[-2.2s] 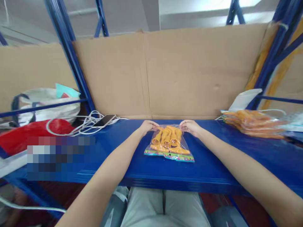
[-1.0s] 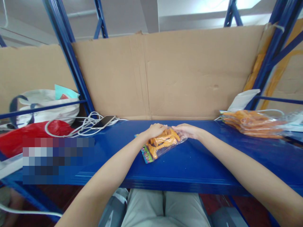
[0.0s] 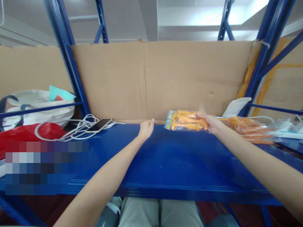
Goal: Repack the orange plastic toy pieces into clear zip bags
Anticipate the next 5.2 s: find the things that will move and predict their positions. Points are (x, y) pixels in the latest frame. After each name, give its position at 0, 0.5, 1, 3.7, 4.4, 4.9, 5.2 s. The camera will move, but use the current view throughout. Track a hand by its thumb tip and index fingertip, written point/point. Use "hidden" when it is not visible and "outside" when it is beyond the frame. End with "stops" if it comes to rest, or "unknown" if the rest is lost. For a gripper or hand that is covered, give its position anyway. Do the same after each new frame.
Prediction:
clear zip bag with colorful header: (187, 121) (239, 119) (250, 120) (242, 118) (182, 124) (168, 119) (167, 124)
bunch of orange plastic toy horns: (188, 121) (238, 119) (248, 120) (241, 118) (182, 122) (168, 120) (167, 124)
left hand: (153, 119)/(157, 124) (155, 123)/(156, 128) (158, 128)/(159, 129) (220, 126)/(222, 129) (169, 110)/(171, 115) (158, 117)/(161, 120) (159, 120)/(162, 126)
right hand: (195, 115)/(194, 115) (252, 103)/(261, 96) (211, 107)/(214, 96) (243, 115)/(252, 112) (197, 110)/(194, 110) (188, 114)/(179, 116) (176, 122)/(172, 120)

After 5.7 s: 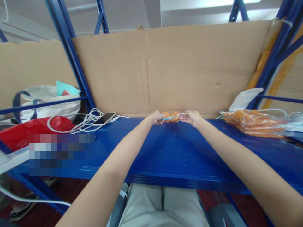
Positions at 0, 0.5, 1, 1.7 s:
clear zip bag with colorful header: (171, 117) (173, 108) (174, 107) (161, 78)
bunch of orange plastic toy horns: (171, 117) (172, 114) (172, 120) (170, 124)
right hand: (185, 115)/(183, 111) (190, 99)/(188, 96) (189, 91)/(188, 87) (181, 61)/(179, 58)

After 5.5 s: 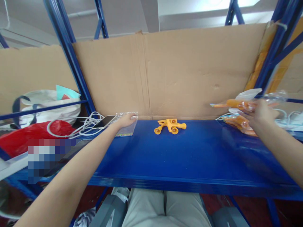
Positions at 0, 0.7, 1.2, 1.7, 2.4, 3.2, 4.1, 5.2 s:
clear zip bag with colorful header: (125, 125) (117, 126) stops
clear zip bag with colorful header: hidden (175, 116) (166, 109) (166, 115) (165, 118) (168, 110) (170, 104) (172, 94)
left hand: (136, 118)/(138, 116) (159, 104)/(162, 111) (152, 106)/(155, 107) (160, 116)/(158, 109) (154, 114)/(153, 110) (156, 102)/(154, 94) (159, 94)/(156, 83) (152, 94)/(153, 86)

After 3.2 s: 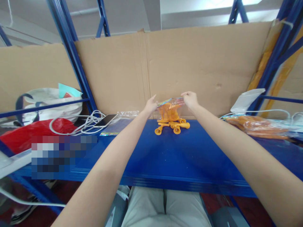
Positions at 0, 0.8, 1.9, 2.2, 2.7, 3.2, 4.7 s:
clear zip bag with colorful header: (169, 110) (171, 104) (174, 94) (177, 115) (173, 120) (175, 118) (176, 110)
left hand: (158, 102)/(156, 94) (161, 94)/(158, 83) (153, 93)/(155, 85) (158, 115)/(160, 113) (160, 113)/(157, 118) (162, 118)/(160, 120) (174, 129)/(173, 114)
right hand: (183, 96)/(180, 94) (186, 84)/(183, 83) (195, 81)/(189, 83) (185, 109)/(185, 108) (182, 107)/(180, 111) (186, 105)/(184, 110) (191, 109)/(190, 108)

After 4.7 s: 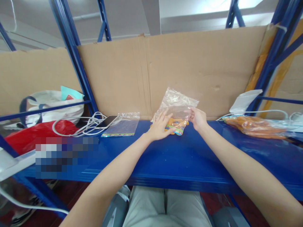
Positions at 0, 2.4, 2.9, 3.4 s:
clear zip bag with colorful header: (176, 110) (121, 124) stops
bunch of orange plastic toy horns: (175, 125) (168, 125) (171, 124) (173, 125)
left hand: (174, 129)/(173, 114) (159, 132)/(162, 126) unknown
right hand: (190, 109)/(189, 109) (174, 129)/(173, 127) (182, 131)/(175, 128) (184, 128)/(181, 123)

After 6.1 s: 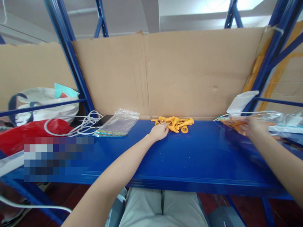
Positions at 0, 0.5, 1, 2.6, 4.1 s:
clear zip bag with colorful header: hidden (215, 107) (171, 119) (174, 115) (170, 115)
left hand: (167, 128)/(170, 124) (166, 122)/(169, 121) (159, 113)/(165, 114) (165, 104)/(168, 106) (160, 111)/(160, 108)

